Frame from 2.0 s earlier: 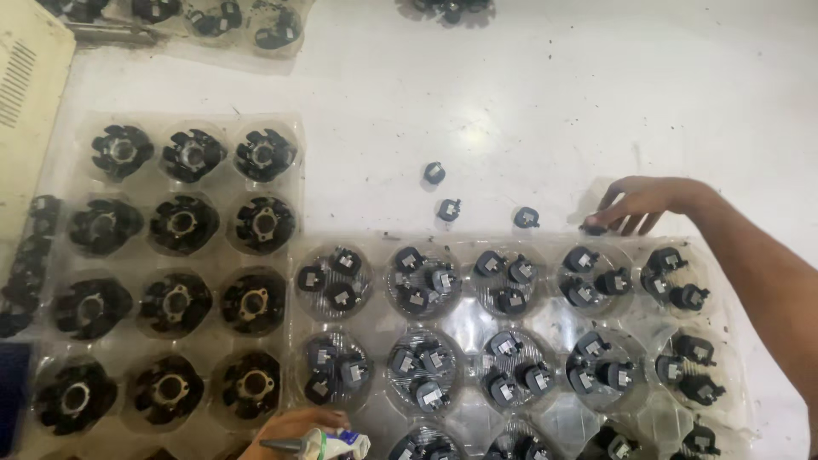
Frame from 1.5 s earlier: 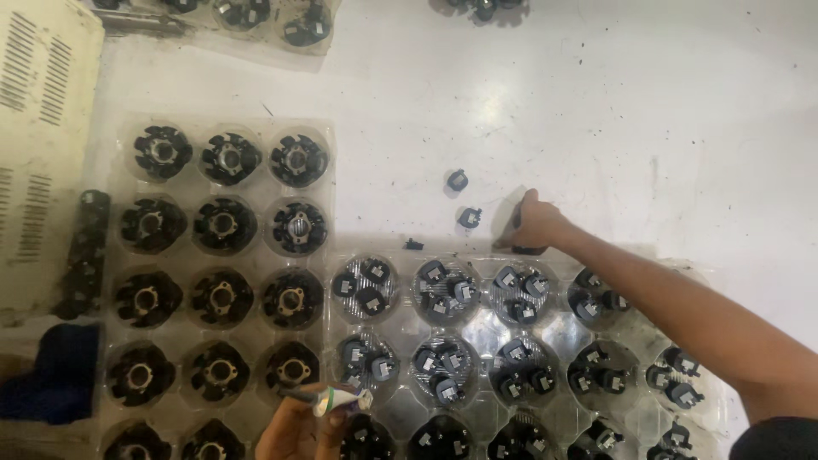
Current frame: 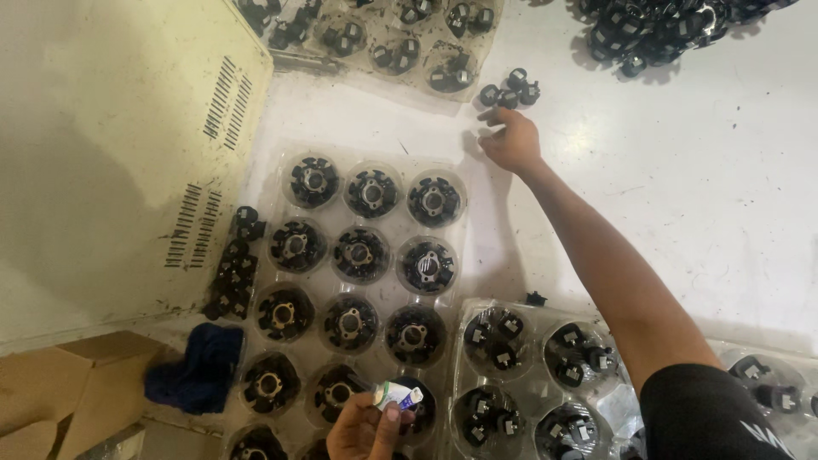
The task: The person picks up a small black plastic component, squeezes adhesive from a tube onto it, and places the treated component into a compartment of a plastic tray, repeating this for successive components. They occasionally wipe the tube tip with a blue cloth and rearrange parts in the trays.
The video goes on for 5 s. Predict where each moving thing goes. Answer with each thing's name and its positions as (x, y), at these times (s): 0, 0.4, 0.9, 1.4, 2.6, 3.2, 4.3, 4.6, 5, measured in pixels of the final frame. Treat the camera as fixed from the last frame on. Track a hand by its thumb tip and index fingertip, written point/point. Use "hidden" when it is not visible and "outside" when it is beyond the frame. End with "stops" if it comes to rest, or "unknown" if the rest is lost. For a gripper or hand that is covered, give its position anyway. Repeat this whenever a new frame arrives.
adhesive tube: (395, 396) (412, 395) (499, 449) outside outside hidden hidden hidden outside
left hand: (391, 408)/(388, 399) (409, 405)/(403, 395) outside/(489, 451) outside outside (386, 437)/(375, 430) (394, 457)/(390, 444) (394, 453)/(390, 441) outside
right hand: (473, 134)/(477, 106) (492, 166)/(486, 144) (555, 412)/(537, 389) outside (761, 341)/(774, 329) (652, 289)/(653, 293) (484, 250)/(482, 237) (517, 193)/(549, 149) (601, 350)/(613, 331)

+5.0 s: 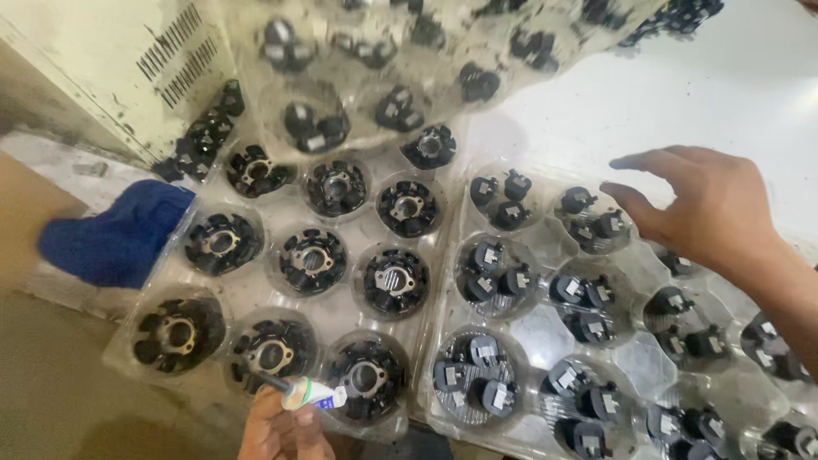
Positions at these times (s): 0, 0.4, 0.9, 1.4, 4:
adhesive tube: (311, 395) (287, 384) (502, 392) (560, 54) hidden
stained clear plastic tray of components: (428, 51) (428, 51) (428, 51) (349, 146) (582, 254)
left hand: (307, 409)/(301, 395) (283, 403)/(285, 385) (483, 427)/(461, 402) (245, 332)/(214, 308) (344, 245)/(347, 203)
right hand: (610, 189)/(622, 163) (633, 309)/(648, 281) (482, 403)/(466, 375) (520, 68)/(541, 61) unknown

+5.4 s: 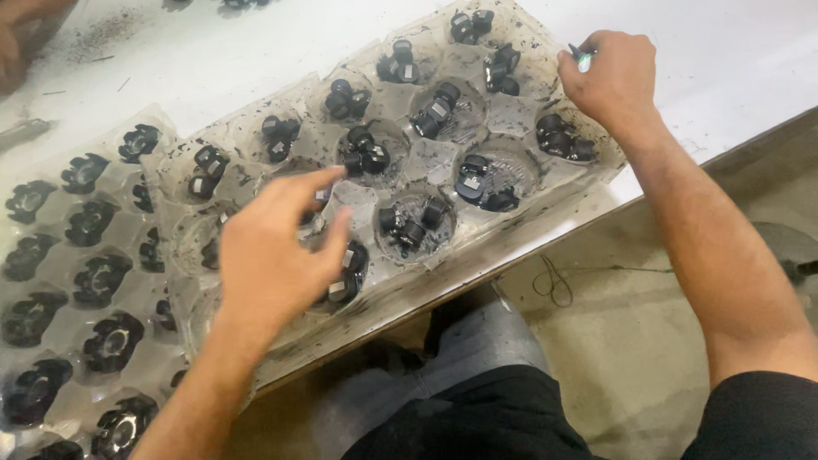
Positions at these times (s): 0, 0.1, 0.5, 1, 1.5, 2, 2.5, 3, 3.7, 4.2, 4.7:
adhesive tube: (584, 60) (605, 42) (648, 175) (545, 295) (526, 312) (512, 319) (501, 327) (484, 321) (448, 309) (427, 313) (409, 333)
small black plastic component: hidden hidden hidden hidden hidden hidden hidden hidden (275, 297) (226, 314) (283, 343)
small black plastic component: (474, 179) (474, 179) (515, 174) hidden hidden hidden hidden (502, 156) stops
left hand: (344, 214)/(336, 172) (426, 214)/(430, 180) (500, 206)/(509, 182) (507, 201)/(493, 182) (500, 204)/(479, 178) (488, 189)/(478, 169) (494, 152)/(493, 131) (502, 210)/(488, 184) (248, 309)/(272, 278) (242, 323)/(220, 304) (315, 341)/(281, 327)
right hand: (572, 52)/(585, 53) (595, 39)/(605, 41) (619, 162)/(618, 153) (530, 289)/(520, 280) (507, 313)/(500, 298) (492, 319)/(486, 308) (479, 329)/(473, 315) (476, 337)/(464, 294) (458, 317)/(452, 292) (433, 324)/(443, 309) (409, 341)/(431, 329)

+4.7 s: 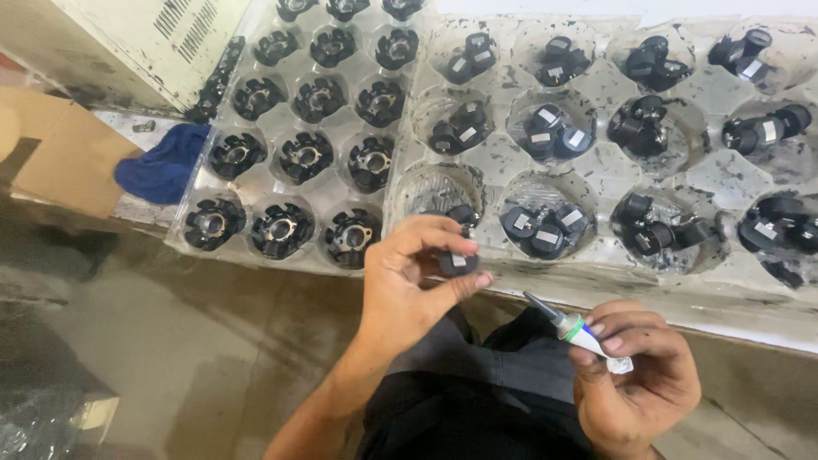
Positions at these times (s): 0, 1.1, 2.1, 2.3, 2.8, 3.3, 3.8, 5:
adhesive tube: (582, 336) (575, 379) (571, 385) (596, 387) (588, 383) (606, 375) (608, 341) (607, 351)
small black plastic component: (456, 258) (504, 319) (512, 326) (522, 343) (524, 344) (506, 333) (427, 186) (427, 185)
small black plastic component: (432, 225) (432, 225) (432, 225) (432, 225) (432, 225) (432, 225) (432, 225) (454, 294)
left hand: (482, 277)/(466, 243) (508, 343)/(506, 287) (517, 350)/(516, 298) (514, 359)/(528, 317) (506, 354)/(532, 326) (505, 346)/(510, 300) (412, 199)/(434, 167) (485, 315)/(473, 264)
right hand: (576, 343)/(611, 349) (561, 395)/(603, 399) (566, 393)/(600, 403) (578, 390)/(629, 397) (578, 388)/(623, 394) (604, 371)/(647, 381) (610, 358)/(644, 349) (611, 357)/(632, 353)

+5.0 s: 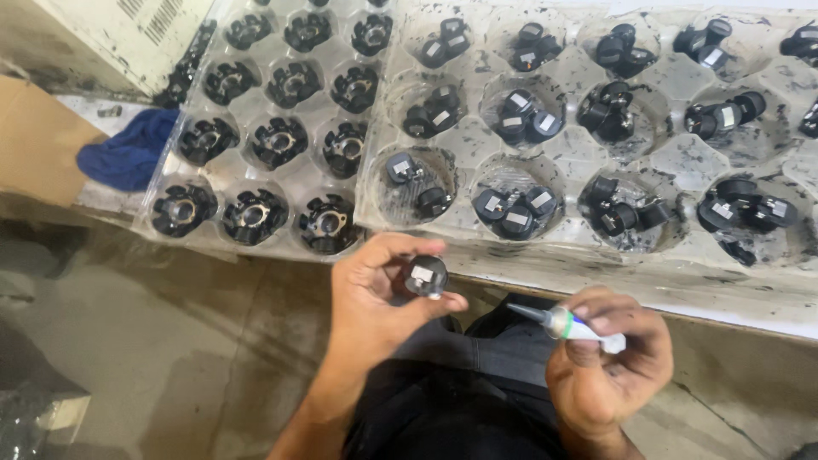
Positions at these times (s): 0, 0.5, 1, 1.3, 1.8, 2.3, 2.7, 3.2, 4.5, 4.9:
adhesive tube: (573, 327) (541, 366) (542, 369) (550, 371) (542, 377) (551, 364) (545, 361) (620, 390) (587, 339) (594, 336)
small black plastic component: (426, 275) (466, 311) (470, 314) (475, 316) (483, 319) (492, 336) (489, 335) (432, 273) hidden hidden
small black plastic component: (432, 201) (432, 201) (432, 201) (432, 201) (432, 201) (432, 201) (432, 201) (432, 201) (443, 194) (453, 186)
left hand: (456, 295)/(444, 245) (478, 332)/(463, 281) (473, 338)/(465, 286) (478, 343)/(472, 286) (488, 347)/(483, 293) (478, 358)/(490, 315) (473, 352)/(488, 316) (442, 297)/(426, 247) (424, 201)/(446, 190) (445, 191)/(452, 164)
right hand: (576, 333)/(596, 329) (537, 369)/(571, 371) (534, 379)/(565, 377) (537, 387)/(569, 382) (532, 392)/(564, 390) (542, 367)/(578, 372) (540, 355)/(572, 363) (603, 375)/(656, 386) (582, 339)/(614, 348) (586, 335)/(615, 346)

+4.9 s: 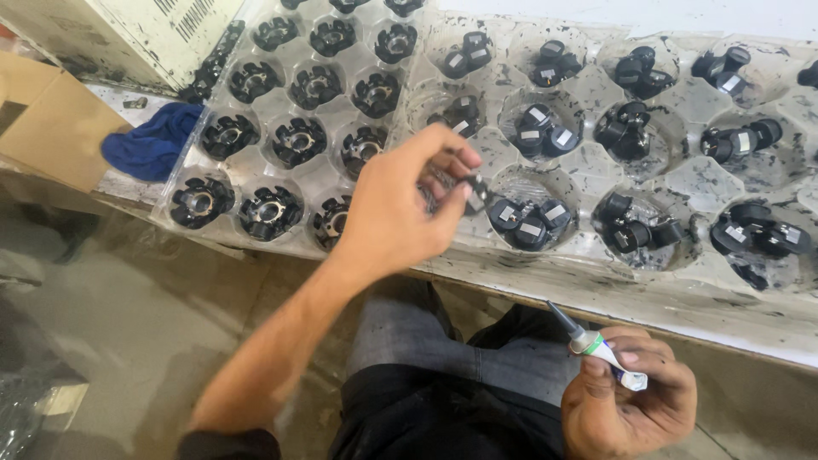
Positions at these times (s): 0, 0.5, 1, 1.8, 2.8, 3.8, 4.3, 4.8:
adhesive tube: (601, 351) (575, 352) (563, 366) (561, 377) (564, 373) (586, 375) (588, 366) (623, 373)
small black plastic component: (469, 194) (493, 299) (491, 316) (491, 317) (502, 337) (442, 196) hidden hidden
left hand: (461, 199)/(469, 173) (497, 328)/(493, 268) (499, 337)/(496, 287) (495, 342)/(497, 292) (493, 354)/(509, 319) (440, 214)/(446, 180) (500, 232)/(501, 189) (488, 251)/(506, 210)
right hand: (593, 350)/(622, 363) (568, 349)/(601, 362) (559, 359)/(593, 371) (558, 386)/(585, 387) (563, 360)/(591, 375) (575, 368)/(619, 382) (582, 360)/(619, 372) (611, 367)/(650, 388)

